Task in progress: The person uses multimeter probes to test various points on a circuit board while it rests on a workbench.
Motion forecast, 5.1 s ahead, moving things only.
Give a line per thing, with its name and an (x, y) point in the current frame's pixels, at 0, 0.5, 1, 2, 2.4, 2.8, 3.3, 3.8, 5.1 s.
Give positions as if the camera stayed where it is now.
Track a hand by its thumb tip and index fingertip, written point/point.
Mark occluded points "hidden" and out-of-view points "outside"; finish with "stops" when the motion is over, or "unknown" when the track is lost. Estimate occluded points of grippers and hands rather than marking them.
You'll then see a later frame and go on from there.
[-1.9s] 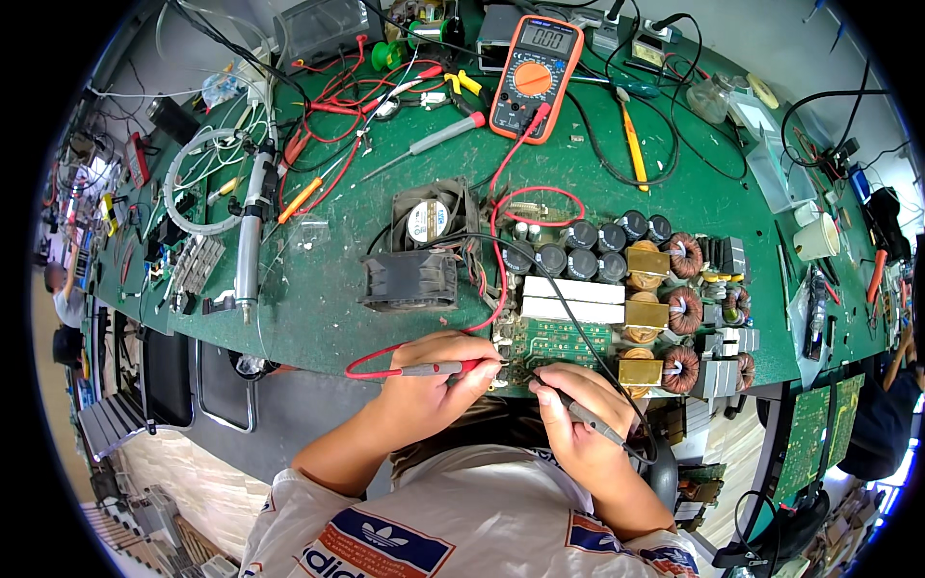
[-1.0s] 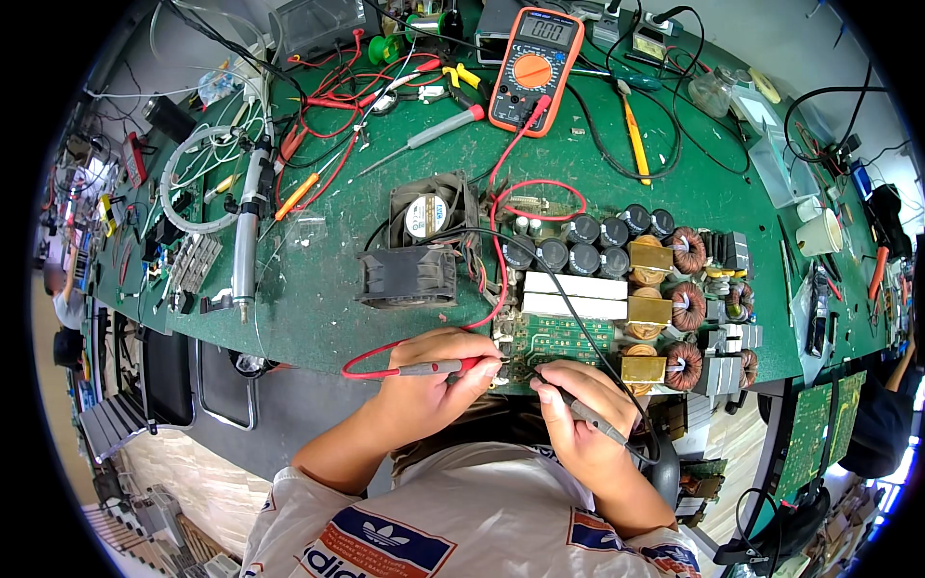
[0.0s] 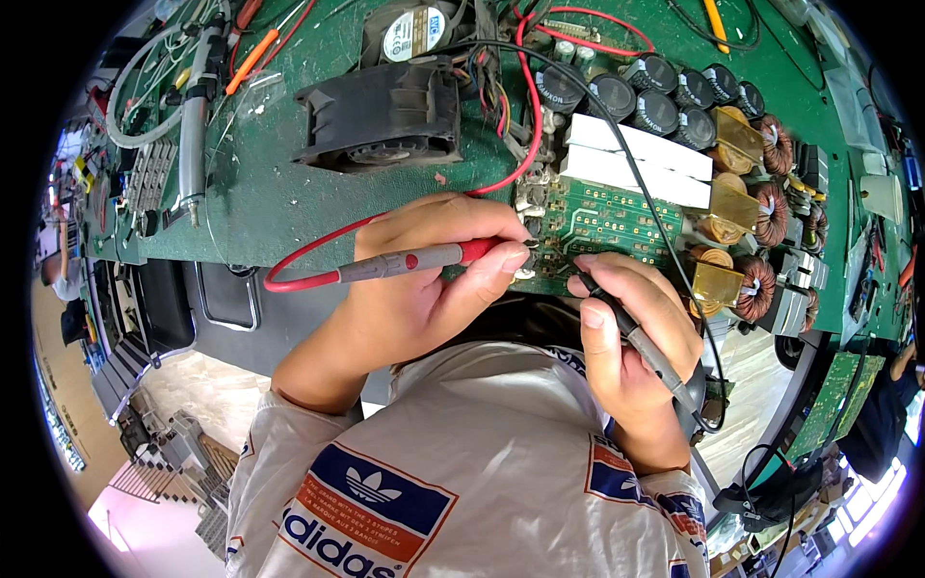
red multimeter probe: (419, 259) (410, 272) (418, 285) (448, 237) (441, 225) (441, 237) (438, 237) (429, 226) (456, 196)
black multimeter probe: (636, 335) (644, 316) (650, 316) (654, 308) (646, 300) (632, 310) (631, 310) (648, 315) (605, 332)
left hand: (508, 252)/(512, 236) (513, 259)/(506, 216) (511, 257)/(509, 222) (526, 227)/(522, 211) (523, 227)/(514, 213) (516, 236)/(510, 219) (512, 235)/(508, 216) (513, 234)/(511, 214) (553, 195)/(533, 186)
right hand: (577, 295)/(595, 269) (587, 292)/(606, 256) (594, 289)/(607, 257) (585, 269)/(603, 250) (583, 264)/(597, 250) (574, 274)/(593, 255) (573, 273)/(590, 253) (587, 273)/(605, 254) (549, 304)/(577, 263)

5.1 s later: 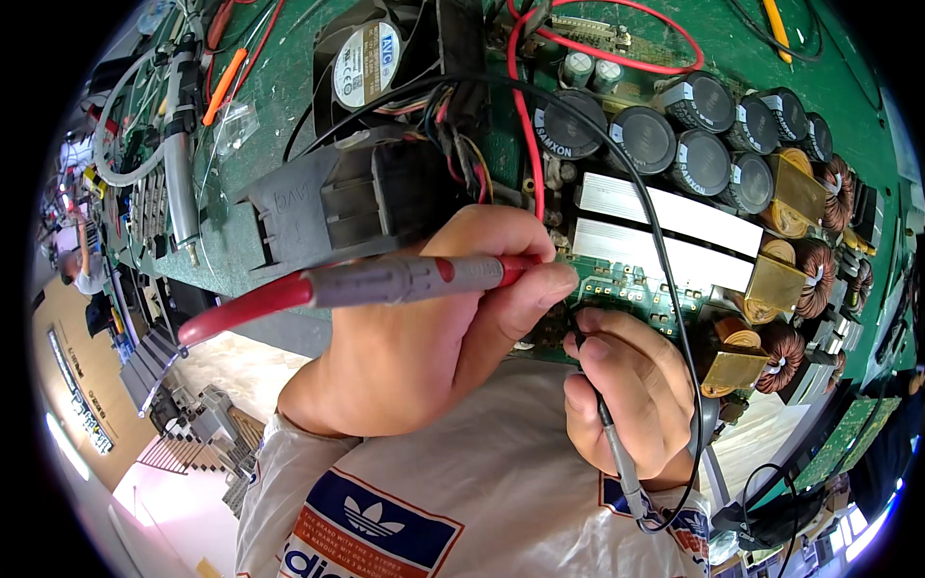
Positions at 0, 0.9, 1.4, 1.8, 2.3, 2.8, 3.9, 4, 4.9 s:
red multimeter probe: (441, 273) (464, 256) (524, 142) (530, 132) (545, 161) (542, 155) (472, 182) (442, 207) (429, 296)
black multimeter probe: (604, 413) (600, 417) (600, 410) (605, 414) (590, 417) (600, 382) (619, 392) (630, 392) (669, 376)
left hand: (557, 276)/(537, 251) (549, 255)/(540, 259) (571, 228)/(546, 207) (576, 228)/(551, 207) (575, 229)/(549, 219) (563, 224)/(541, 202) (556, 240)/(542, 219) (541, 246)/(533, 226) (530, 266)/(534, 234)
right hand: (552, 370)/(585, 337) (552, 371)/(585, 338) (552, 348)/(583, 325) (557, 339)/(582, 320) (565, 334)/(572, 327) (562, 324)/(577, 313) (575, 329)/(597, 314) (584, 339)/(607, 323) (608, 336)/(636, 299)

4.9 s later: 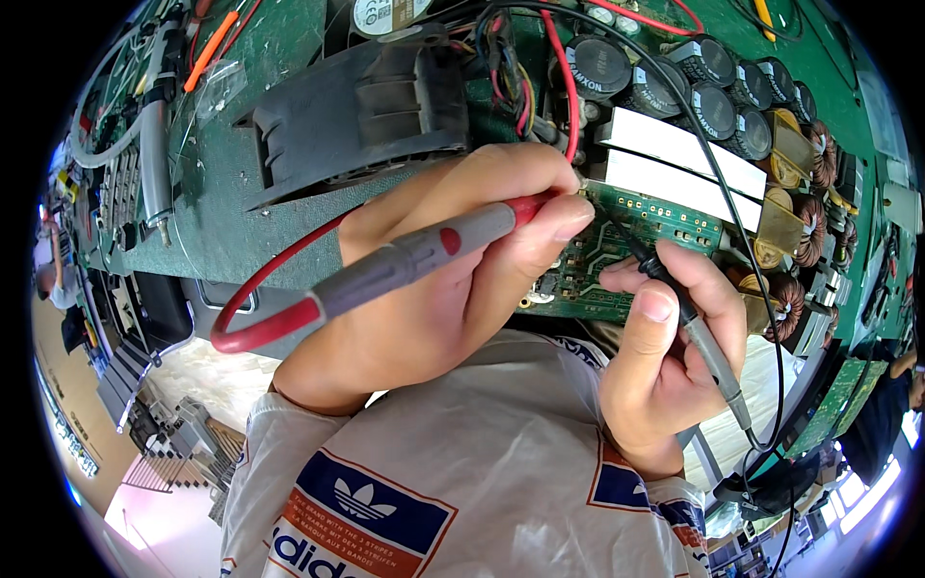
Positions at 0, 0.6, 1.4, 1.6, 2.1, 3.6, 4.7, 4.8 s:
red multimeter probe: (441, 244) (424, 252) (407, 254) (408, 260) (448, 258) (509, 231) (395, 341) (383, 372)
black multimeter probe: (691, 322) (689, 324) (682, 326) (679, 329) (679, 324) (666, 317) (687, 378) (687, 378)
left hand: (556, 203)/(551, 177) (562, 210)/(547, 177) (551, 206)/(544, 172) (548, 207)/(543, 174) (557, 209)/(551, 182) (566, 220)/(561, 194) (527, 307)/(526, 261) (526, 335)/(525, 292)
right hand: (625, 287)/(650, 248) (640, 289)/(663, 244) (613, 288)/(640, 254) (605, 288)/(639, 253) (622, 280)/(643, 246) (604, 254)/(631, 232) (637, 353)/(658, 329) (638, 353)/(659, 329)

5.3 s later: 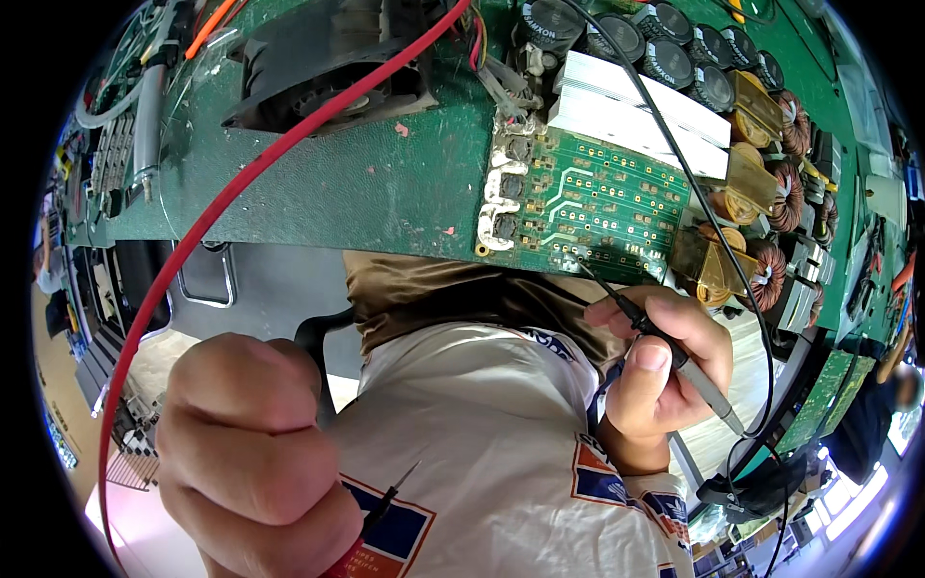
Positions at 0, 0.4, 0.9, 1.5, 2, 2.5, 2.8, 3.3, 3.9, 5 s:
red multimeter probe: (351, 551) (306, 531) (287, 369) (372, 266) (364, 269) (354, 268) (368, 272) (405, 275) (339, 252) (353, 269)
black multimeter probe: (673, 354) (670, 368) (655, 330) (670, 310) (671, 314) (670, 309) (677, 304) (680, 305) (658, 310) (660, 310)
left hand: outside outside (419, 380)/(432, 292) (505, 245)/(495, 202) (505, 241)/(493, 203) (499, 246)/(489, 206) (504, 248)/(496, 207) (509, 249)/(503, 216) (509, 230)/(489, 199) (510, 240)/(493, 213)
right hand: (627, 344)/(652, 303) (621, 366)/(654, 305) (583, 300)/(616, 267) (601, 288)/(630, 250) (592, 287)/(619, 253) (593, 287)/(620, 249) (609, 289)/(636, 250) (623, 284)/(647, 244) (592, 287)/(615, 249) (572, 288)/(608, 252)

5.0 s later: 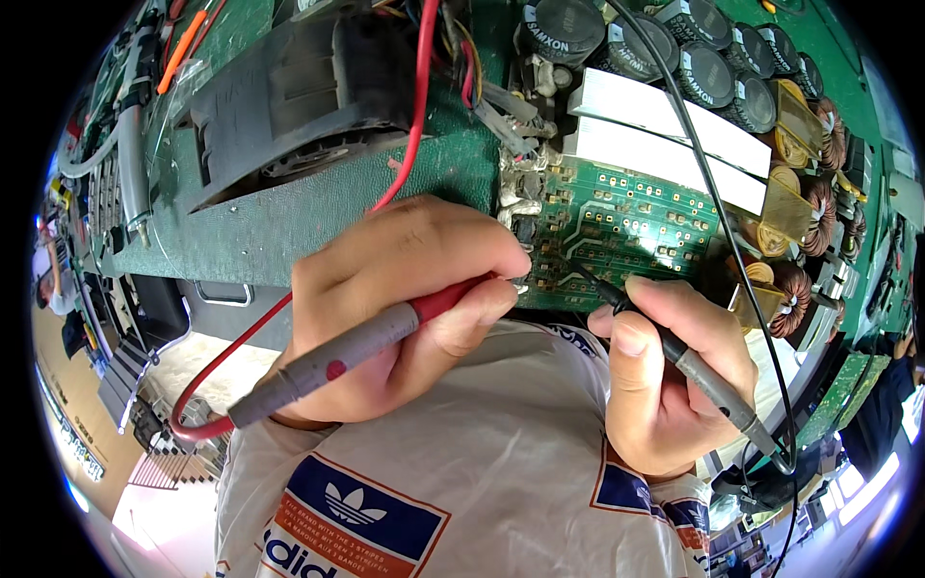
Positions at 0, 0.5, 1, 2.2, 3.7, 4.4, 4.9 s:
red multimeter probe: (354, 347) (415, 307) (436, 281) (428, 272) (382, 256) (330, 284) (359, 283)
black multimeter probe: (679, 354) (662, 343) (669, 333) (652, 327) (683, 357) stops
left hand: (519, 309)/(500, 258) (510, 291)/(518, 260) (524, 277)/(519, 254) (519, 270)/(517, 247) (511, 266)/(512, 236) (497, 279)/(489, 225) (511, 280)/(507, 233)
right hand: (588, 327)/(627, 291) (573, 304)/(605, 282) (573, 288)/(600, 270) (573, 298)/(604, 272) (609, 324)/(644, 281) (608, 336)/(643, 283) (618, 343)/(648, 285)

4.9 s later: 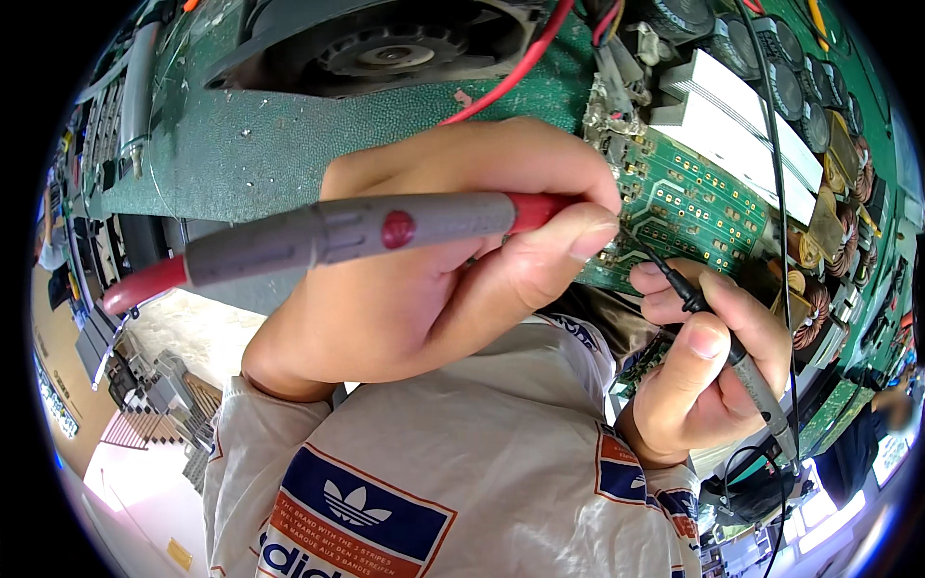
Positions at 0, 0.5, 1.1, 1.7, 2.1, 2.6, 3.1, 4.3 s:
red multimeter probe: (405, 224) (459, 223) (412, 275) (375, 245) (379, 269) (427, 197) (465, 197) (471, 196)
black multimeter probe: (734, 354) (742, 354) (737, 350) (730, 352) (708, 374) (707, 339) (688, 330) hidden
left hand: (605, 243)/(583, 197) (608, 239)/(598, 204) (601, 248)/(591, 208) (614, 240)/(570, 196) (610, 244)/(579, 203) (574, 208)/(567, 193) (573, 218)/(575, 203) (574, 216)/(575, 197)
right hand: (673, 332)/(708, 276) (702, 339)/(733, 269) (675, 334)/(708, 272) (683, 332)/(708, 268) (619, 314)/(676, 285) (631, 289)/(675, 270) (627, 288)/(664, 270) unknown

